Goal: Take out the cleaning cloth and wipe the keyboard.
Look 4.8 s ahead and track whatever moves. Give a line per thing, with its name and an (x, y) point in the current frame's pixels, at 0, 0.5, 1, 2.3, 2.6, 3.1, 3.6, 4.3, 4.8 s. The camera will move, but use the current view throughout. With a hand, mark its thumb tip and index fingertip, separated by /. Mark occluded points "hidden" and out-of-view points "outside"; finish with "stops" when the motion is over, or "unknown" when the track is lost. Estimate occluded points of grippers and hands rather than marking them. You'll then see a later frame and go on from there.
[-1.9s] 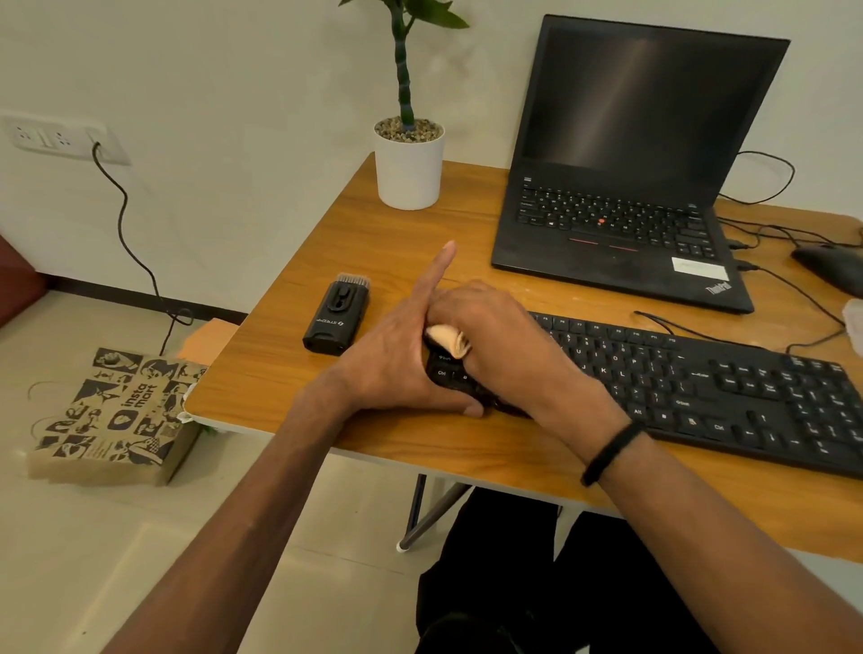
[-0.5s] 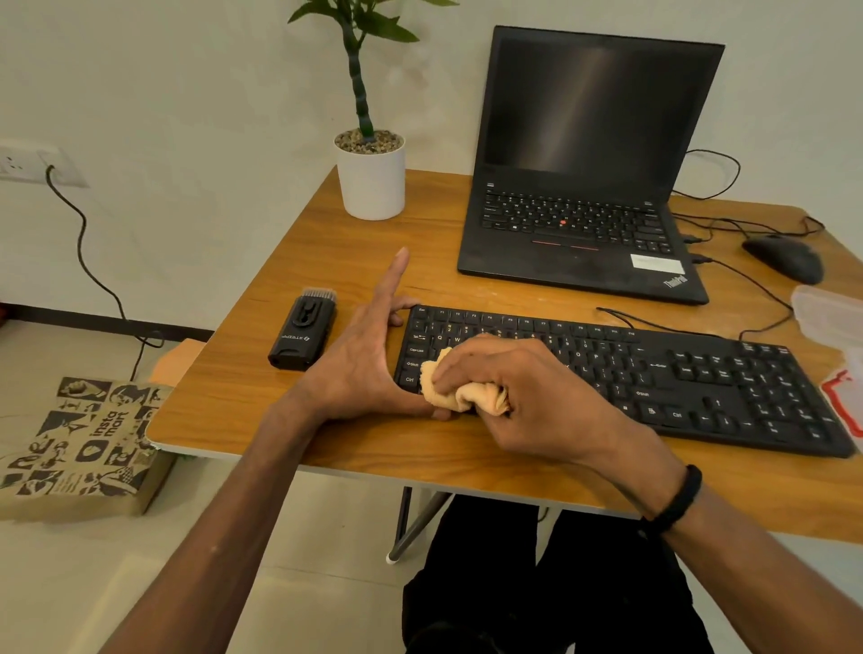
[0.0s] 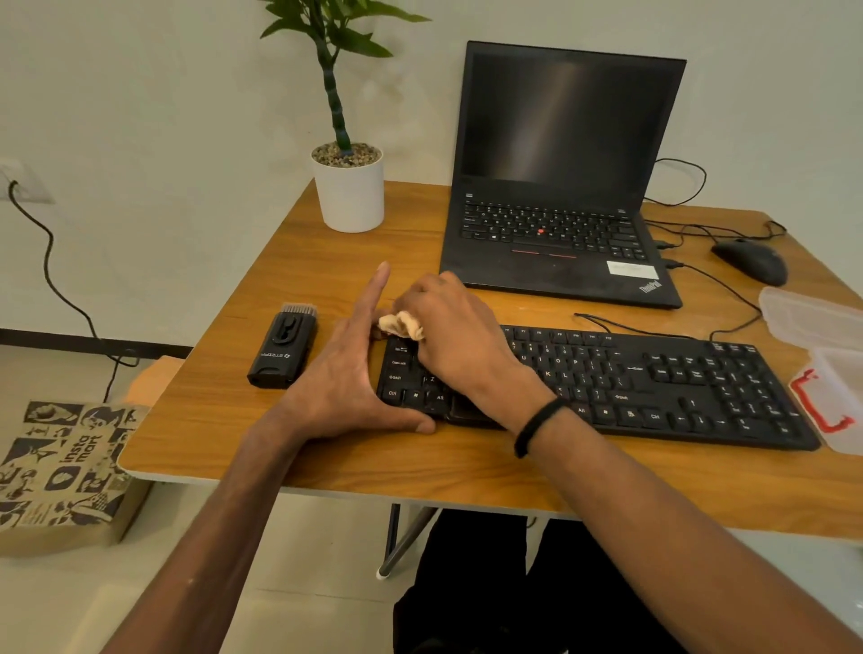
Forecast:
beige cleaning cloth: (402, 325) (407, 313) (409, 379) (488, 431) (485, 323) (506, 390) (555, 314) (586, 424) (604, 346)
left hand: (435, 428)/(386, 262) (434, 428)/(382, 261) (433, 428)/(386, 265) (436, 424)/(399, 273) (461, 431)/(428, 279) (477, 431)/(444, 287) (532, 428)/(502, 282) (554, 433)/(529, 281) (614, 443)/(599, 285)
right hand: (418, 332)/(392, 304) (418, 351)/(401, 312) (434, 410)/(390, 374) (512, 389)/(467, 375) (505, 352)/(478, 303) (511, 446)/(469, 379) (580, 357)/(546, 299) (609, 459)/(560, 427) (619, 391)/(581, 342)

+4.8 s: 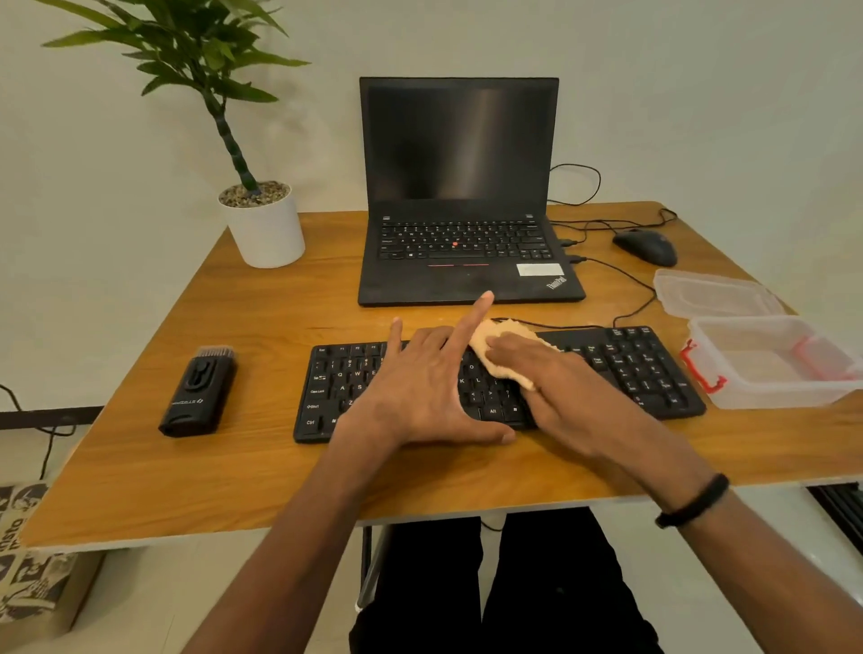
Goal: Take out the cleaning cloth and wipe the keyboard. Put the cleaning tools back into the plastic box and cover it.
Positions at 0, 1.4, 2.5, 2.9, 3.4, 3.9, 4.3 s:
beige cleaning cloth: (504, 345) (587, 389) (319, 368) (450, 420) (372, 454) (191, 490) (210, 469)
left hand: (519, 435)/(488, 290) (513, 434)/(478, 291) (409, 444)/(303, 319) (433, 480)/(366, 345) (341, 454)/(333, 427) (171, 478)/(145, 461) (271, 459)/(248, 428)
right hand: (523, 385)/(485, 344) (610, 412)/(565, 389) (327, 372)/(306, 385) (469, 392)/(438, 374) (390, 430)/(390, 387) (213, 451)/(212, 411) (296, 435)/(307, 414)

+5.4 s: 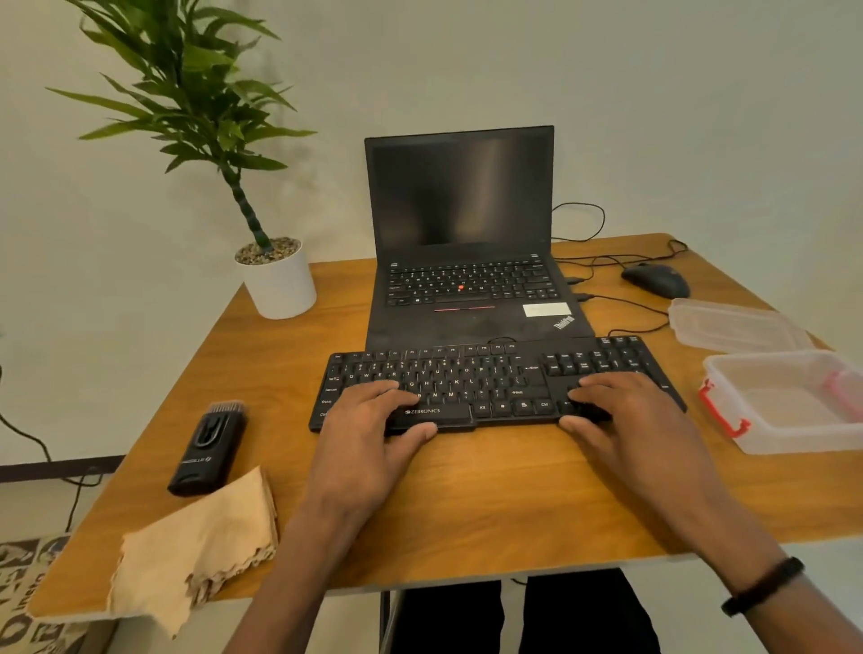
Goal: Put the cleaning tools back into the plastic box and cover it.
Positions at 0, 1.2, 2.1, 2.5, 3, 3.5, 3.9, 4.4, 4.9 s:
beige cleaning cloth: (196, 546) (196, 546) (196, 546) (196, 546) (190, 548) (232, 452) (408, 427) (463, 432) (519, 433)
black cleaning brush tool: (208, 449) (208, 449) (208, 449) (218, 441) (235, 429) stops
left hand: (435, 422)/(414, 389) (364, 350)/(351, 328) (138, 436)/(154, 427) (158, 424)/(184, 453) (193, 522)/(178, 498) (203, 427)/(227, 433) (358, 397)/(379, 407) (458, 413)/(446, 382) (493, 407)/(484, 395)
right hand: (562, 424)/(571, 390) (531, 340)/(551, 321) (212, 429)/(231, 415) (175, 476)/(222, 425) (227, 504)/(243, 471) (296, 385)/(298, 366) (436, 351)/(450, 337) (488, 404)/(493, 344) (557, 420)/(546, 396)

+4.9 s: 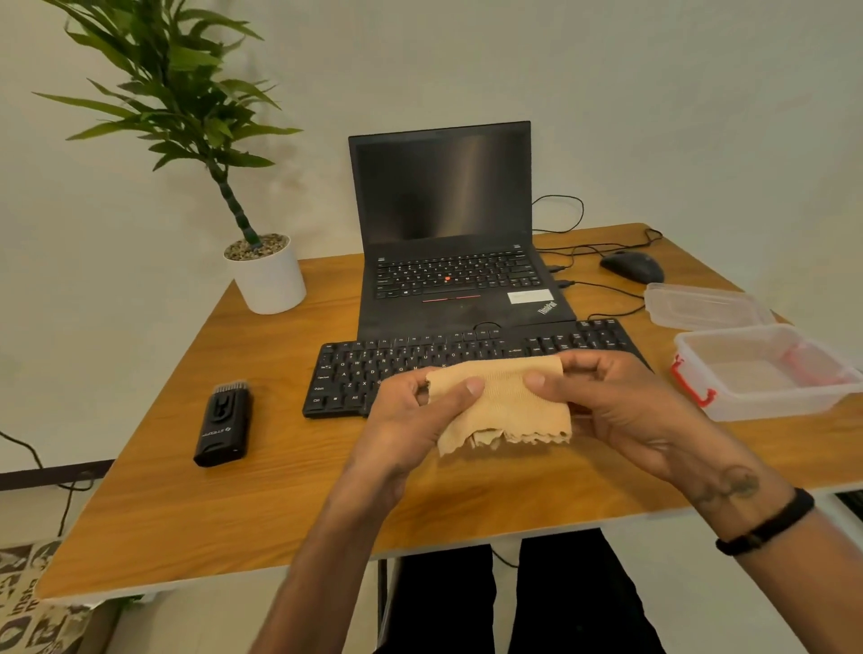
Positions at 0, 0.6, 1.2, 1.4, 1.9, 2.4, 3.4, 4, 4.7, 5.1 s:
beige cleaning cloth: (500, 402) (755, 356) (789, 372) (781, 374) stops
black cleaning brush tool: (222, 423) (222, 423) (222, 423) (222, 423) (222, 423) (244, 428) (261, 382) (494, 364) (580, 324) (709, 314)
left hand: (477, 383)/(470, 374) (688, 346)/(658, 314) (753, 354)/(725, 346) (750, 343)/(721, 332) (540, 330)/(538, 321) (201, 359)/(210, 389) (234, 358)/(230, 357) (478, 338)/(478, 326) (547, 302)/(535, 273) (663, 314)/(653, 301)
right hand: (536, 392)/(527, 373) (776, 349)/(784, 307) (784, 376)/(807, 352) (783, 343)/(779, 332) (543, 315)/(531, 314) (266, 370)/(280, 361) (219, 417)/(254, 361) (494, 334)/(475, 352) (575, 339)/(577, 293) (694, 345)/(696, 281)

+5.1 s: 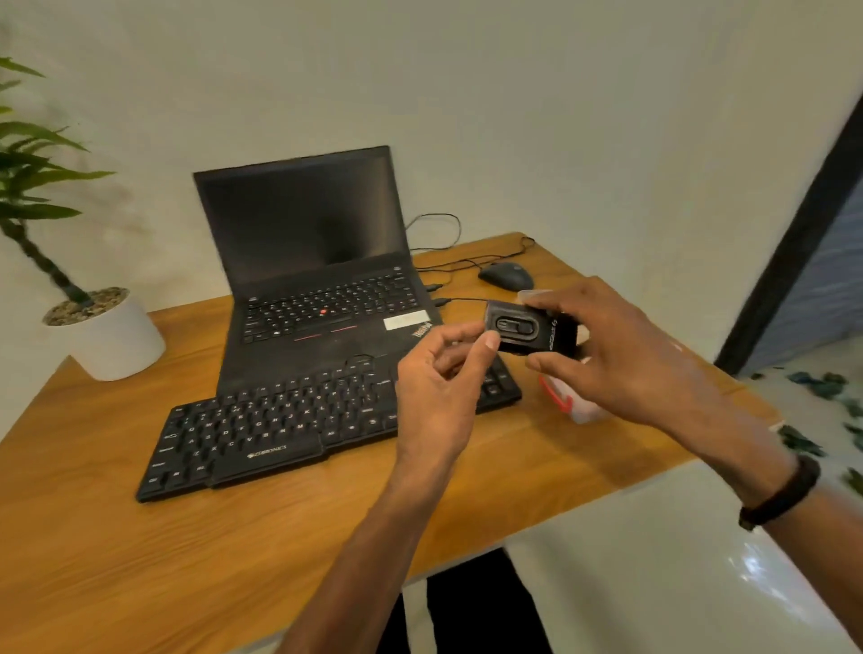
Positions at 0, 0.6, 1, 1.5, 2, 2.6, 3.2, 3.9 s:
black cleaning brush tool: (530, 330) (616, 367) stops
clear plastic lid: (569, 310) (569, 310) (574, 309) (584, 294) (640, 326) (619, 363) stops
clear plastic box with red latches: (583, 394) (583, 394) (583, 394) (583, 394) (583, 394) (583, 394) (583, 394) (620, 379)
left hand: (490, 335)/(483, 322) (543, 304)/(541, 307) (522, 309)/(509, 317) (539, 294)/(541, 298) (571, 342)/(570, 315) (551, 376)/(568, 334) (580, 357)/(556, 332) (589, 360)/(549, 372)
right hand: (527, 360)/(522, 296) (629, 377)/(595, 349) (617, 281)/(622, 283) (639, 304)/(644, 301) (677, 331)/(679, 316) (672, 335)/(661, 330) (660, 335)/(662, 335) (665, 325)/(671, 330)

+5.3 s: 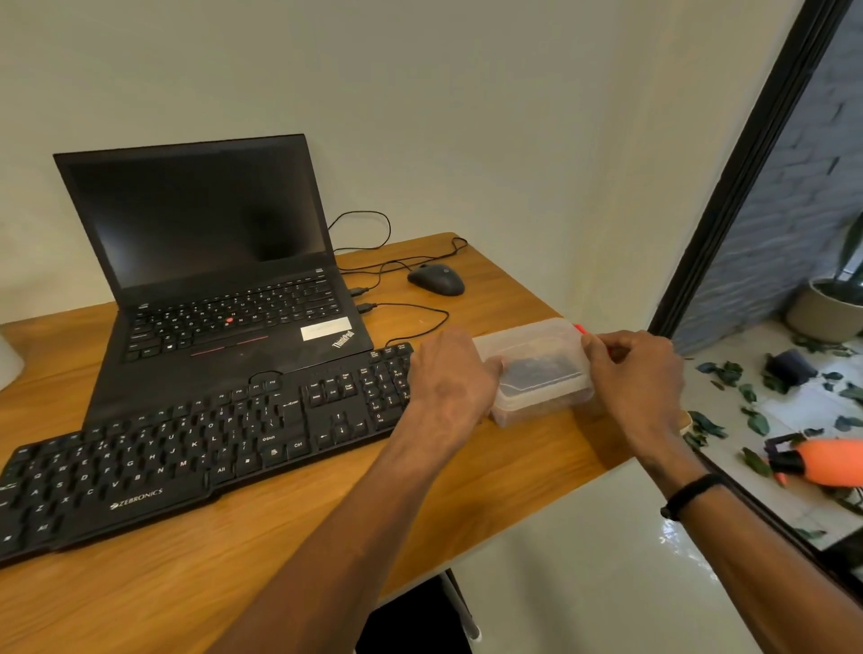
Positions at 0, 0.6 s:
black cleaning brush tool: (537, 373) (501, 318)
clear plastic lid: (534, 360) (507, 307)
clear plastic box with red latches: (535, 382) (508, 327)
left hand: (505, 355)/(479, 367) (487, 330)/(485, 318)
right hand: (590, 330)/(593, 331) (513, 347)/(516, 328)

